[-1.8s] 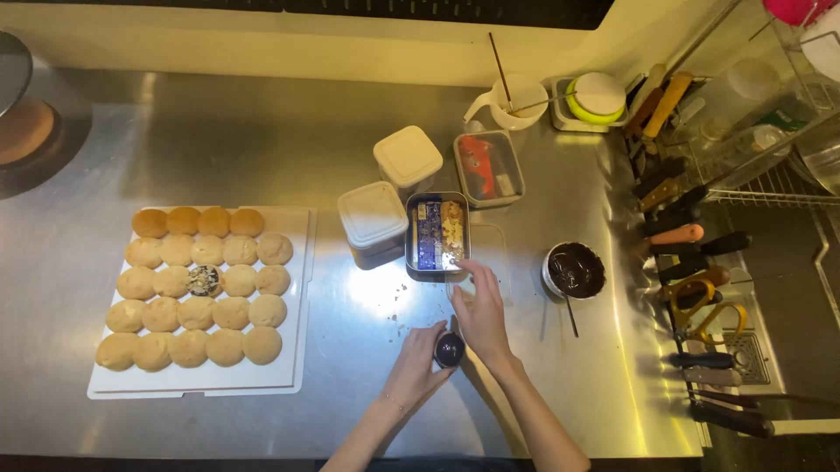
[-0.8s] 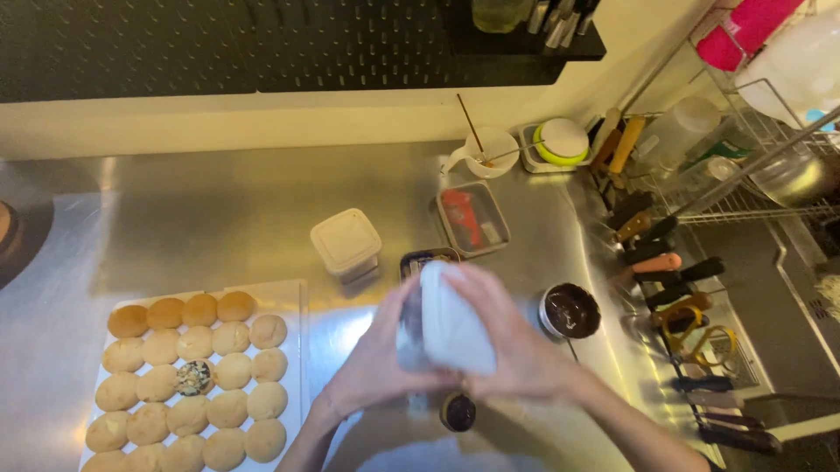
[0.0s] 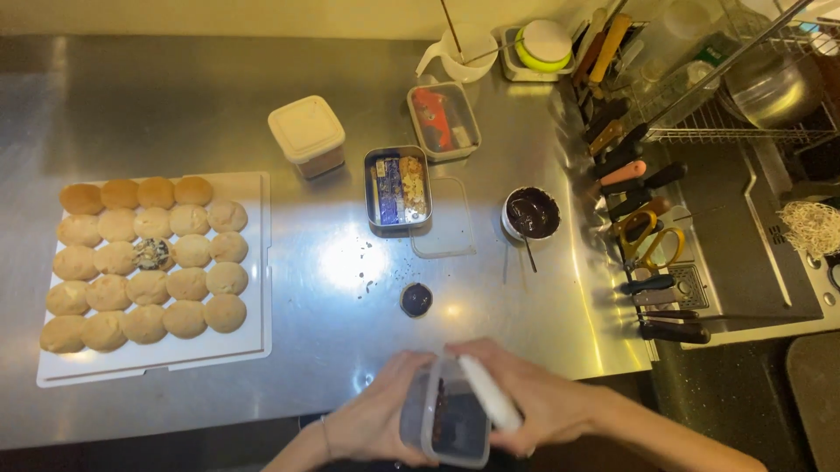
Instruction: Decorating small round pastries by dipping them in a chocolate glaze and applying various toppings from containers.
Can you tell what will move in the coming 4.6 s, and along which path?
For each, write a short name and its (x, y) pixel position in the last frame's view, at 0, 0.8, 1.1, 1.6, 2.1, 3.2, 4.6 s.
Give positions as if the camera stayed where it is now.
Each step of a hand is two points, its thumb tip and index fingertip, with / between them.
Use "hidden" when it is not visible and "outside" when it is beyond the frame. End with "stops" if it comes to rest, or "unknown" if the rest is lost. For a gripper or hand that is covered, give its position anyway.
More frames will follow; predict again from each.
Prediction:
clear plastic container of chocolate pearls: (446, 414) (381, 351) (385, 355) (390, 355) (361, 332) (353, 328) (377, 336)
white square lid of the chocolate pearl container: (490, 392) (501, 296) stops
left hand: (436, 467)/(440, 358) (401, 380)/(353, 320) (401, 383)/(360, 328) (401, 379)/(361, 328) (382, 358)/(323, 312) (375, 357)/(312, 314) (388, 359)/(343, 317)
right hand: (486, 450)/(450, 355) (389, 362)/(371, 347) (386, 374)/(368, 361) (388, 364)/(375, 362) (434, 311)/(437, 291) (429, 292)/(428, 287) (378, 338)/(366, 326)

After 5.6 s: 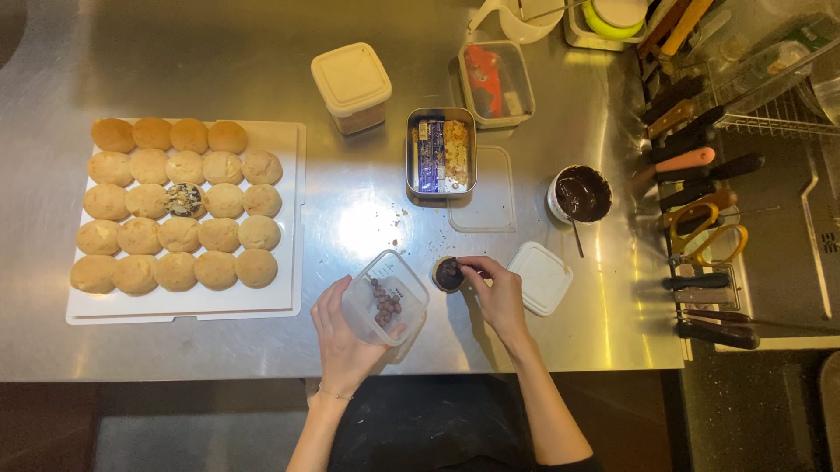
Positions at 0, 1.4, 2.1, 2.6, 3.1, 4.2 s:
left hand: (403, 328)/(346, 281) (408, 322)/(350, 276) (401, 323)/(342, 277) (403, 324)/(365, 288) (402, 330)/(361, 292) (396, 327)/(336, 285)
right hand: (465, 269)/(459, 261) (458, 257)/(458, 239) (455, 262)/(455, 258) (399, 312)/(388, 304) (387, 311)/(392, 310) (465, 286)/(465, 277)

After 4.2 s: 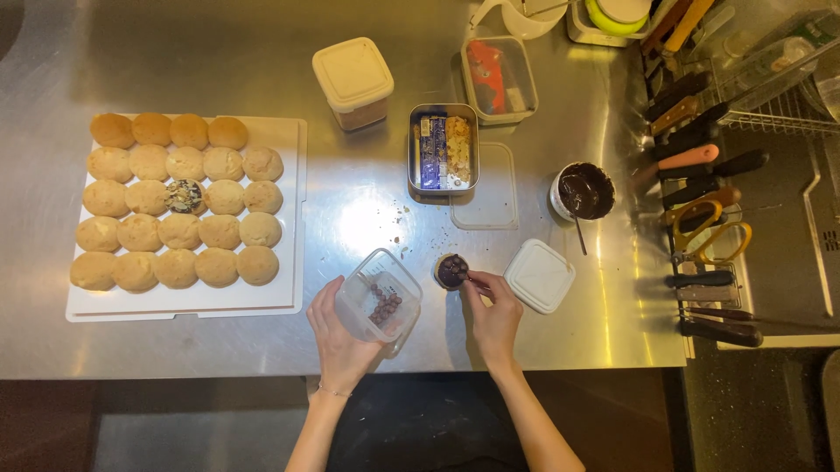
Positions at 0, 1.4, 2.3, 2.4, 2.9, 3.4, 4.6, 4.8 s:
clear plastic container of chocolate pearls: (378, 299) (379, 299) (379, 295) (381, 291) (381, 296) (365, 272) (419, 49) (419, 49)
white square lid of the chocolate pearl container: (539, 275) (539, 275) (533, 273) (530, 272) (382, 283) (366, 260) (421, 28) (421, 28)
plastic container of golden crumbs: (356, 90) (356, 90) (356, 90) (356, 90) (356, 90) (356, 90) (392, 300) (410, 358)
white square lid of the crumb container: (353, 72) (353, 72) (353, 72) (353, 72) (353, 72) (353, 72) (403, 290) (434, 342)
left hand: (399, 325)/(339, 282) (397, 322)/(338, 280) (398, 327)/(347, 266) (393, 325)/(350, 255) (342, 265)/(351, 247) (343, 239)/(340, 216) unknown
right hand: (468, 284)/(469, 274) (458, 272)/(455, 262) (503, 296)/(546, 254) (507, 310)/(543, 248) (377, 333)/(374, 254) (358, 312)/(351, 238) (400, 319)/(383, 277) (438, 392)/(413, 325)

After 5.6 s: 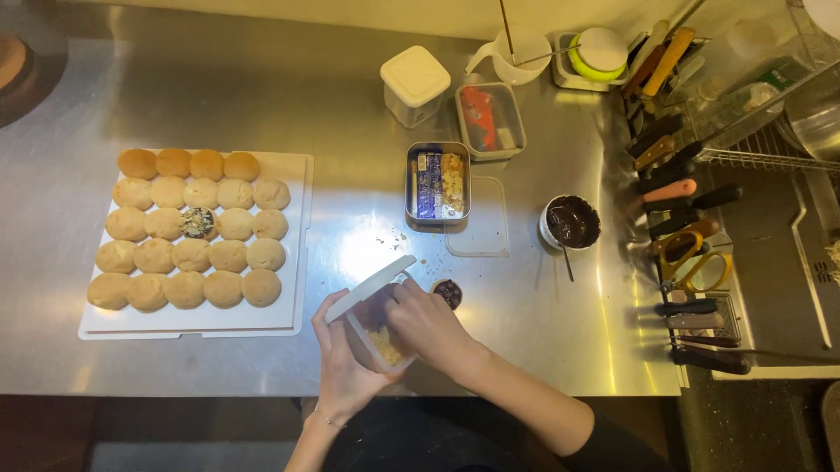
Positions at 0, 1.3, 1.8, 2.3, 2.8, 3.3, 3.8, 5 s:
plastic container of golden crumbs: (377, 333) (354, 324) (357, 322) (357, 312) (365, 277) (368, 266) (360, 256) (351, 182)
white square lid of the crumb container: (370, 287) (330, 293) (332, 292) (334, 281) (346, 243) (354, 218) (352, 225) (348, 166)
small round pastry: (133, 193) (133, 193) (133, 193) (133, 193) (133, 193) (133, 193) (133, 193) (152, 201)
left hand: (413, 359)/(360, 300) (383, 348)/(318, 308) (385, 347)/(319, 307) (384, 338)/(320, 297) (390, 308)/(332, 255) (388, 302)/(350, 237) (386, 287)/(338, 228) (173, 214)/(139, 184)
right hand: (406, 320)/(397, 313) (447, 292)/(444, 291) (459, 285)/(455, 280) (458, 289)/(451, 282) (469, 275)/(462, 269) (376, 232)/(374, 209) (373, 225)/(365, 220) (381, 260)/(384, 239)

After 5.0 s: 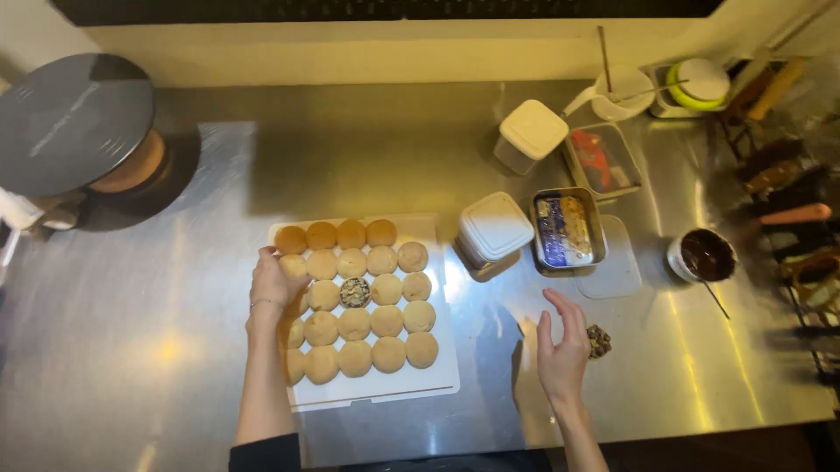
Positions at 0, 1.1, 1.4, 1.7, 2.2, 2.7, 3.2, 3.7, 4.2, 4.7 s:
clear plastic container of chocolate pearls: (528, 143) (528, 143) (528, 143) (528, 143) (528, 143) (528, 143) (528, 143) (528, 143) (528, 143) (546, 176)
white square lid of the chocolate pearl container: (533, 128) (533, 128) (533, 128) (533, 128) (533, 128) (533, 128) (533, 128) (533, 128) (533, 128) (558, 157)
small round pastry: (290, 267) (755, 312) (758, 262) (697, 260) (667, 261) (707, 253) (760, 264) (560, 320) (528, 326) (528, 326)
left hand: (310, 278)/(275, 252) (737, 301)/(732, 310) (683, 326)/(688, 316) (685, 321)/(673, 312) (691, 327)/(677, 320) (682, 330)/(693, 310) (785, 302)/(726, 245) (584, 338)/(535, 300) (517, 359)/(483, 317) (580, 282)/(525, 239)
right hand: (546, 314)/(544, 294) (741, 332)/(760, 295) (743, 281)/(760, 247) (693, 277)/(691, 249) (673, 274)/(665, 255) (696, 264)/(711, 242) (726, 281)/(786, 269) (601, 329)/(611, 287) (525, 171)/(546, 132) (553, 200)/(566, 128)

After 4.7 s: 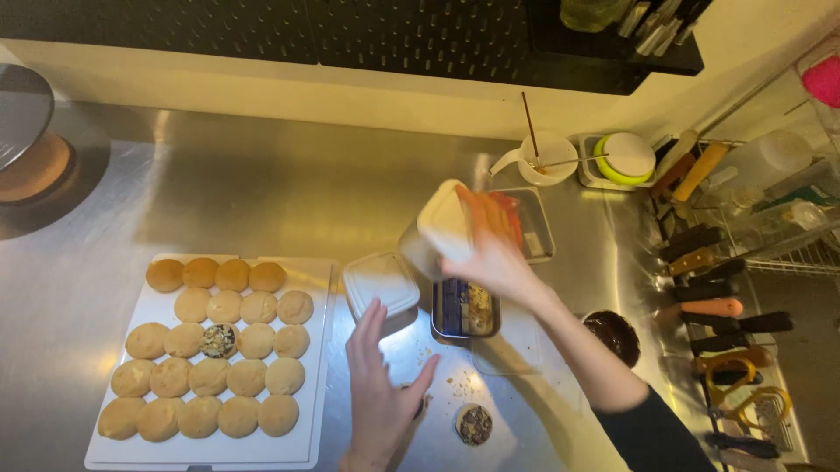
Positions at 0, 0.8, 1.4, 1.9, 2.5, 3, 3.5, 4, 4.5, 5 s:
clear plastic container of chocolate pearls: (434, 239) outside outside outside (339, 461) stops
white square lid of the chocolate pearl container: (449, 220) outside (547, 425) (546, 418) stops
left hand: (442, 362)/(384, 308) outside outside outside/(359, 469) outside/(300, 443) outside/(294, 448) outside/(297, 447) outside/(297, 446) stops
right hand: (441, 265)/(461, 190) outside (538, 453)/(567, 394) outside/(358, 466) (421, 402)/(419, 393) (423, 407)/(419, 391) (415, 422)/(408, 404) (423, 384)/(420, 380) (425, 385)/(420, 378) (444, 376)/(438, 377)

